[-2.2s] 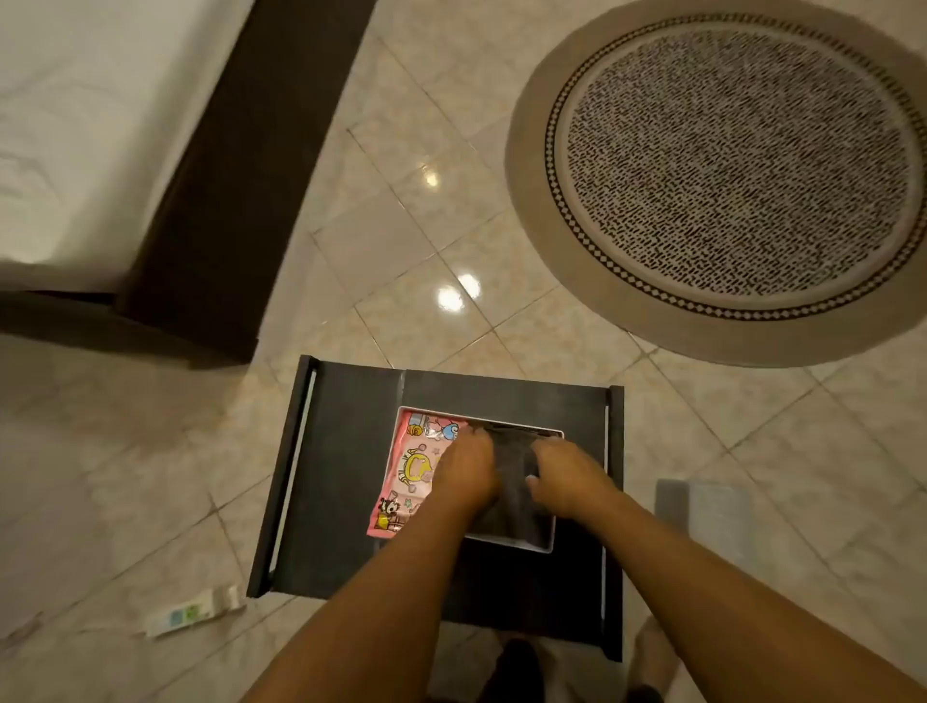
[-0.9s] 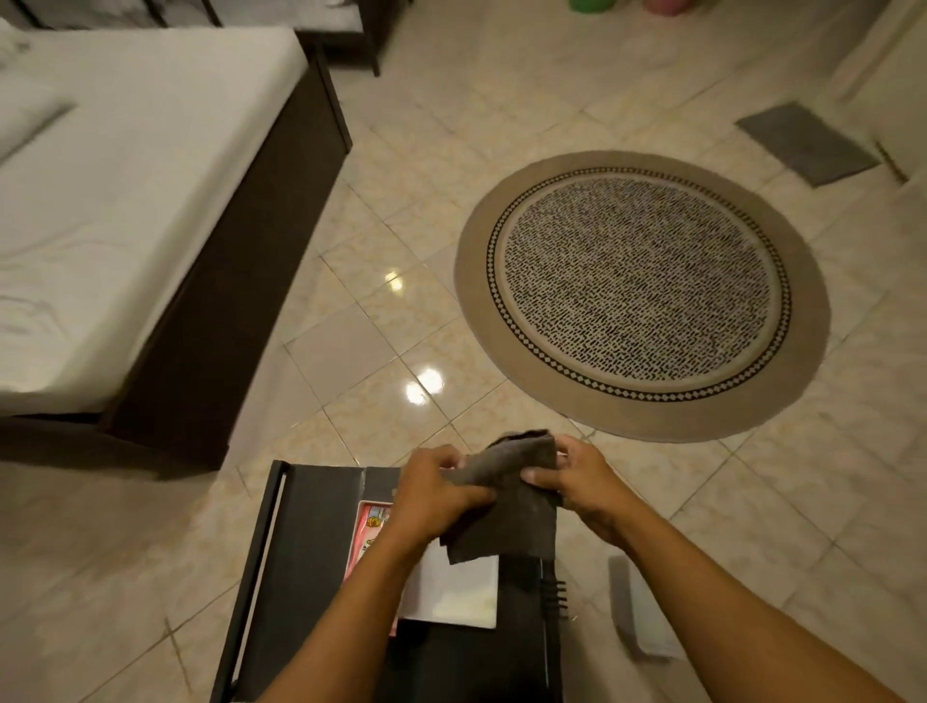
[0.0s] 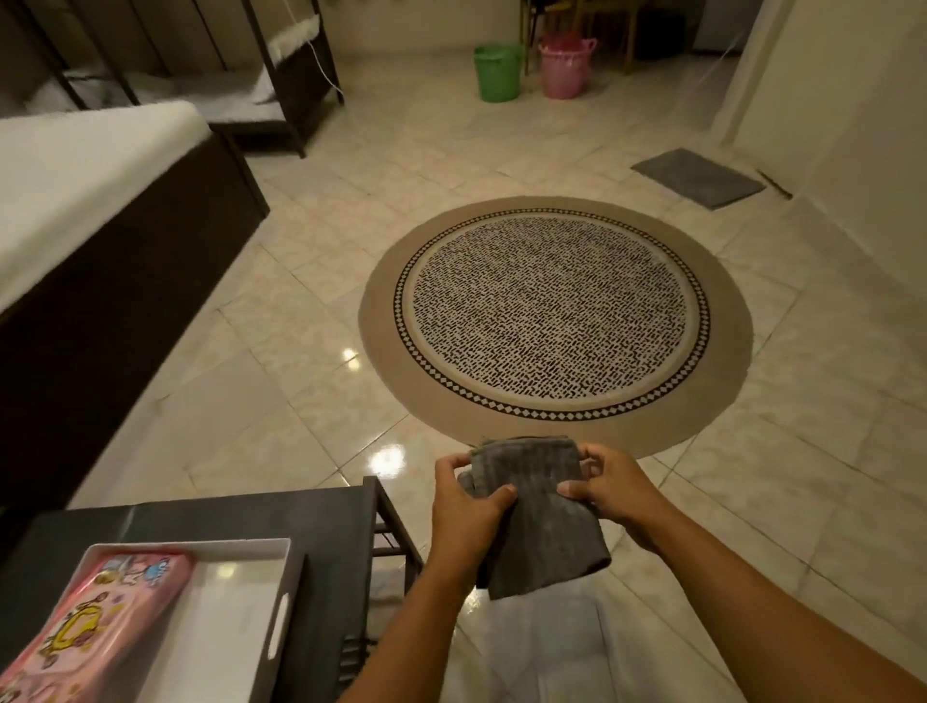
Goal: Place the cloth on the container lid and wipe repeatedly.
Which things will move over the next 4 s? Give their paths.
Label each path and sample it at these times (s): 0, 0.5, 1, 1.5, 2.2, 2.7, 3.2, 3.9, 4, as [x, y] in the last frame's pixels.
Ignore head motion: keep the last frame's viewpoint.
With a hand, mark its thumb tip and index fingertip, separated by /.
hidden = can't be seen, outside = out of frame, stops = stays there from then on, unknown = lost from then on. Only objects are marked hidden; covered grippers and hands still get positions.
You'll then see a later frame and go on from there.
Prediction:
folded dark grey cloth: [539, 516] [547, 598] outside outside outside hidden hidden outside outside
light grey lidded container: [565, 649] [565, 649] [565, 649] [565, 649] outside outside [554, 701] [548, 699] outside
left hand: [514, 484]/[478, 453] [512, 579]/[522, 563] outside outside/[549, 700] outside/[545, 655] unknown
right hand: [559, 487]/[557, 462] [571, 581]/[573, 549] outside outside/[618, 681] outside/[590, 656] unknown

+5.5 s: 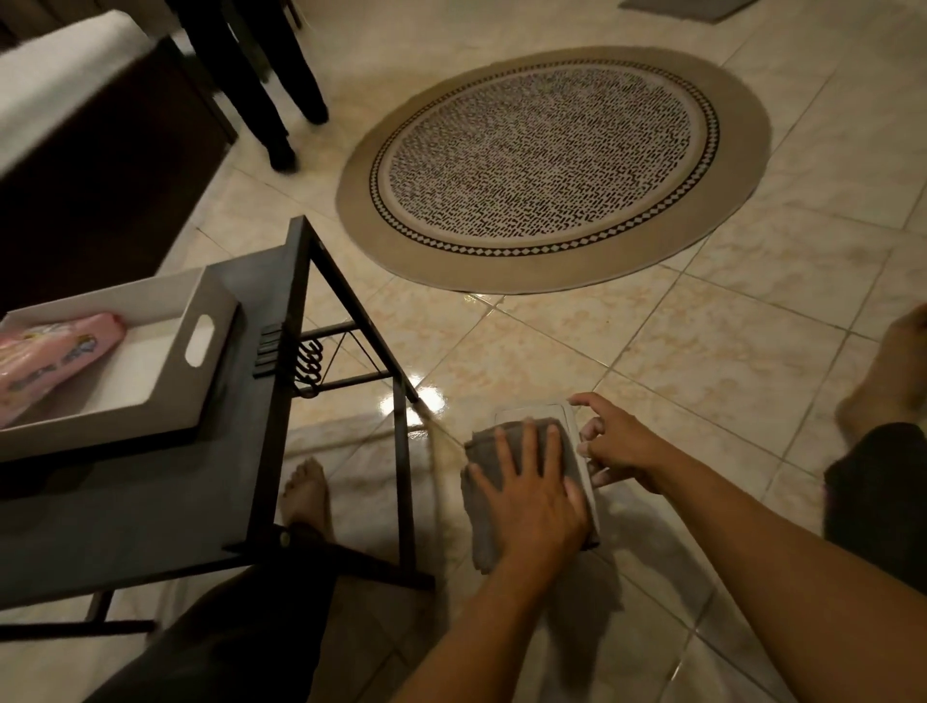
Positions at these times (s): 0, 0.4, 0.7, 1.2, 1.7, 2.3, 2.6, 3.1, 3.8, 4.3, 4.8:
folded dark grey cloth: [526, 487] [526, 476] [523, 501] [518, 505] [537, 521] [523, 485] [525, 476] [523, 464] [520, 469] [502, 481] [518, 460]
light grey lidded container: [550, 457] [552, 466] [549, 459] [548, 465] [537, 451] [554, 461] [552, 476] [560, 504] [557, 501] [552, 477] [557, 500]
left hand: [571, 469]/[547, 418] [576, 456]/[553, 407] [575, 485]/[549, 429] [563, 486]/[534, 434] [593, 503]/[570, 447] [569, 469]/[553, 418] [560, 459]/[541, 411] [567, 445]/[553, 395] [559, 444]/[540, 396] [543, 456]/[518, 409] [563, 439]/[549, 390]

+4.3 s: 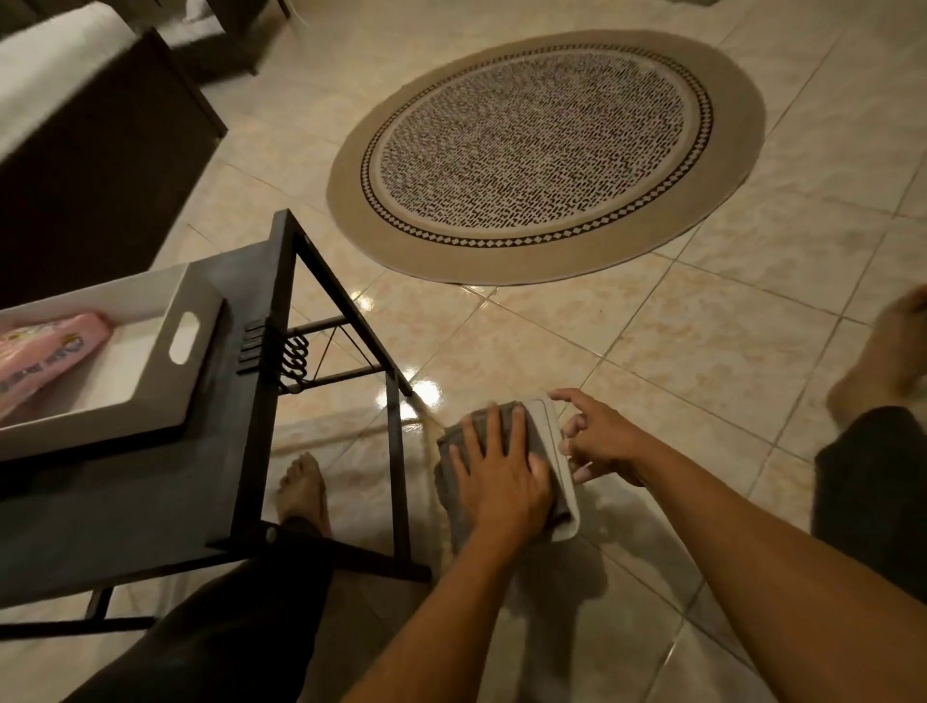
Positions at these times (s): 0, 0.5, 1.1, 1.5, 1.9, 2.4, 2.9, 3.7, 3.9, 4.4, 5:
folded dark grey cloth: [494, 471] [509, 450] [512, 491] [513, 490] [495, 480] [503, 477] [517, 463] [490, 466] [518, 478] [479, 467] [513, 466]
light grey lidded container: [543, 467] [549, 489] [519, 437] [526, 438] [536, 446] [539, 430] [514, 468] [537, 453] [496, 469] [535, 455] [489, 466]
left hand: [533, 446]/[509, 399] [553, 429]/[539, 381] [557, 470]/[531, 417] [557, 466]/[530, 417] [535, 454]/[508, 405] [552, 465]/[542, 411] [575, 457]/[568, 404] [544, 457]/[535, 403] [578, 472]/[574, 419] [523, 449]/[511, 399] [564, 447]/[553, 399]
right hand: [572, 450]/[547, 397] [575, 448]/[548, 395] [571, 449]/[540, 396] [573, 449]/[550, 394] [576, 452]/[559, 394] [581, 407]/[580, 377] [591, 440]/[563, 399] [586, 453]/[552, 400] [591, 454]/[551, 404] [582, 457]/[557, 406] [582, 457]/[550, 402]

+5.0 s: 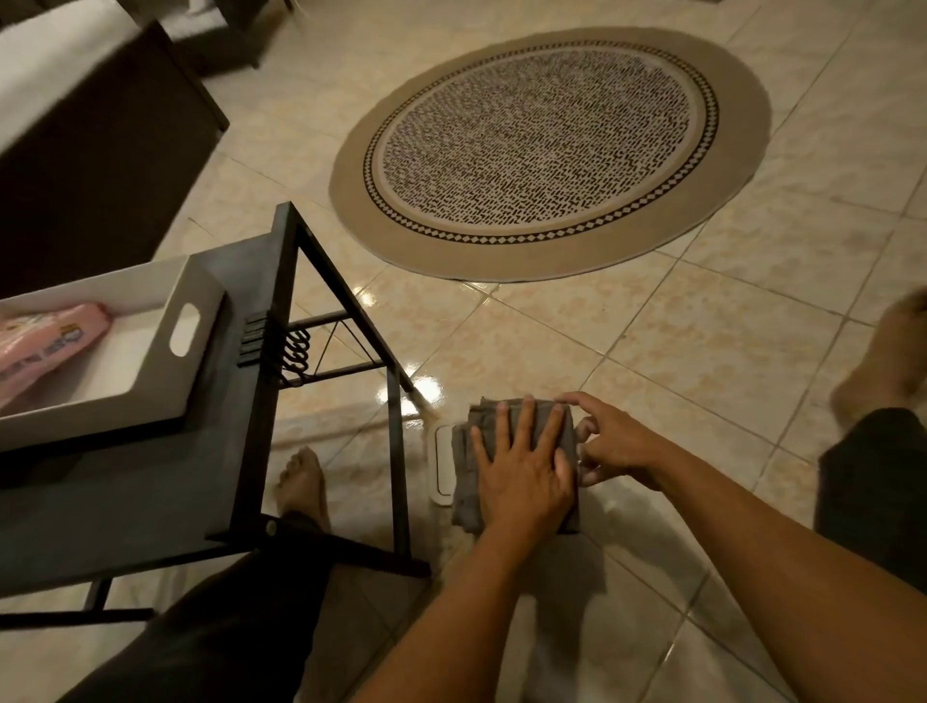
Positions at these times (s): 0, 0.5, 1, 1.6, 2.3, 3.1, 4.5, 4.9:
folded dark grey cloth: [514, 464] [449, 469] [448, 478] [502, 463] [479, 454] [462, 463] [499, 453] [488, 454]
light grey lidded container: [490, 464] [522, 449] [515, 450] [499, 458] [531, 453] [531, 449] [493, 450] [498, 453]
left hand: [565, 446]/[555, 397] [486, 434]/[467, 392] [483, 446]/[459, 405] [561, 454]/[556, 406] [549, 465]/[550, 417] [510, 441]/[496, 397] [554, 432]/[538, 385] [539, 428]/[524, 385]

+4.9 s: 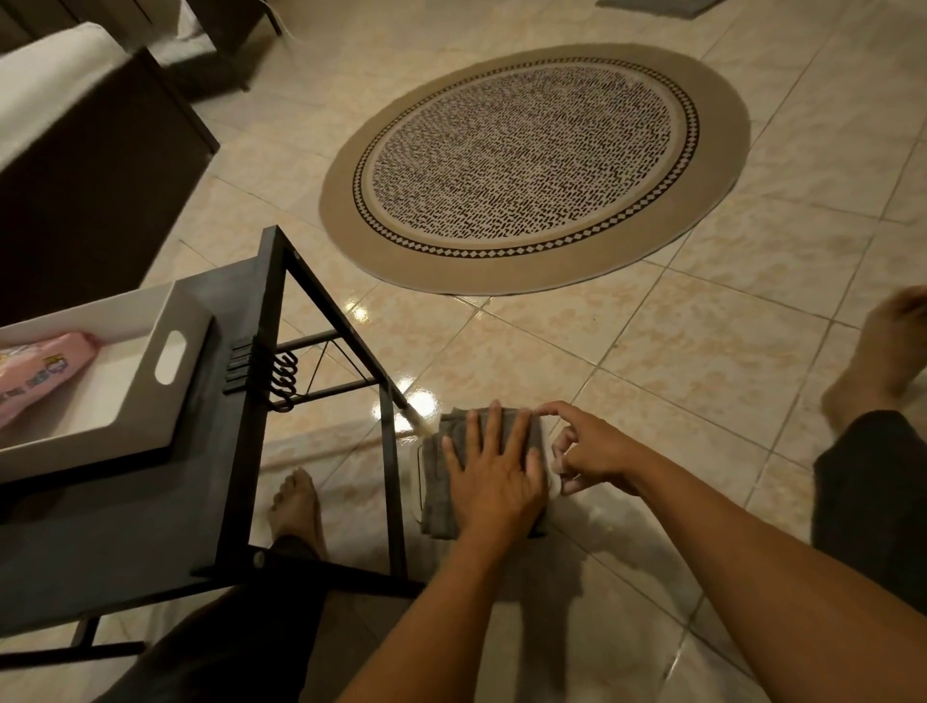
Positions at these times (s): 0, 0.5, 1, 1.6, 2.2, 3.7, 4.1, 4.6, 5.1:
folded dark grey cloth: [482, 471] [459, 476] [467, 465] [490, 474] [505, 464] [513, 515] [506, 508] [495, 464] [481, 441]
light grey lidded container: [492, 470] [523, 446] [534, 450] [530, 444] [523, 436] [508, 438] [508, 436] [511, 450] [519, 470]
left hand: [533, 444]/[516, 400] [502, 436]/[473, 400] [517, 448]/[505, 402] [542, 451]/[523, 407] [553, 444]/[538, 392] [570, 489]/[543, 442] [559, 477]/[530, 433] [540, 431]/[523, 392] [520, 414]/[505, 372]
right hand: [565, 469]/[531, 417] [568, 485]/[576, 423] [536, 393]/[509, 378] [554, 429]/[540, 381] [567, 443]/[539, 384] [565, 456]/[536, 392] [558, 454]/[533, 391] [560, 454]/[534, 392] [548, 444]/[525, 381]

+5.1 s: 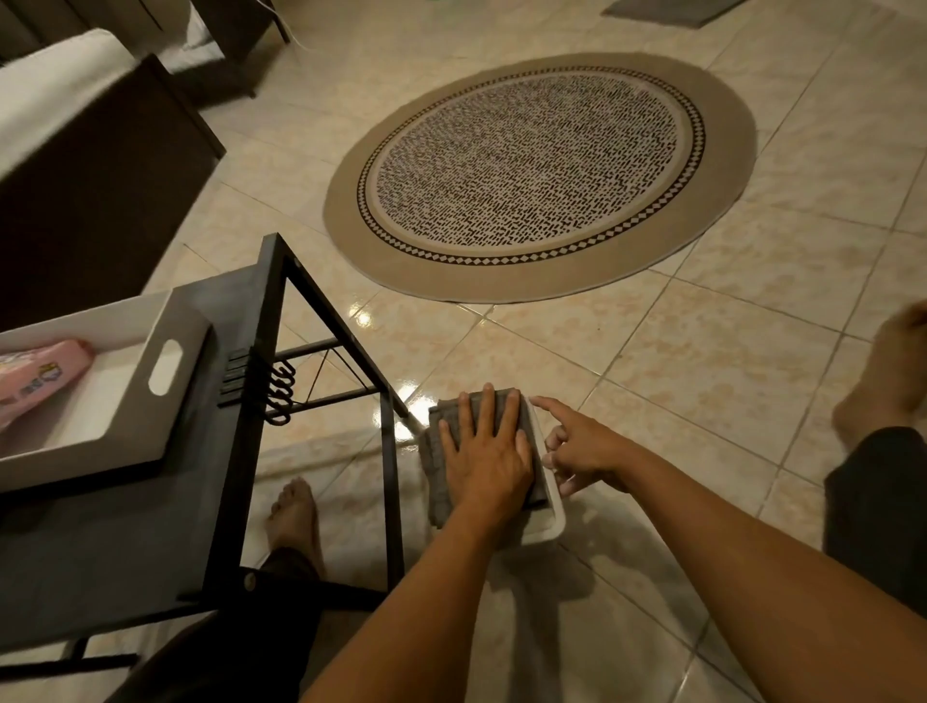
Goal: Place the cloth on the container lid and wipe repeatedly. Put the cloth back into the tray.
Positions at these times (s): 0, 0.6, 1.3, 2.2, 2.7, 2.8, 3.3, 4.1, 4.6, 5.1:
folded dark grey cloth: [482, 455] [507, 527] [468, 484] [454, 456] [483, 465] [464, 451] [485, 472] [495, 476] [497, 478] [262, 351]
light grey lidded container: [521, 486] [508, 446] [520, 471] [516, 469] [520, 486] [521, 483] [524, 485] [512, 467] [540, 491] [454, 535]
left hand: [523, 428]/[508, 384] [556, 492]/[534, 463] [504, 460]/[482, 414] [490, 425]/[470, 386] [537, 435]/[508, 393] [512, 425]/[488, 382] [530, 439]/[507, 397] [537, 441]/[510, 395] [462, 453]/[457, 444] [170, 344]/[157, 317]
right hand: [551, 459]/[528, 393] [562, 461]/[535, 403] [552, 466]/[531, 405] [553, 458]/[525, 396] [553, 465]/[526, 401] [549, 463]/[524, 400] [555, 464]/[531, 403] [558, 462]/[531, 403] [551, 462]/[539, 427] [315, 351]/[304, 303]

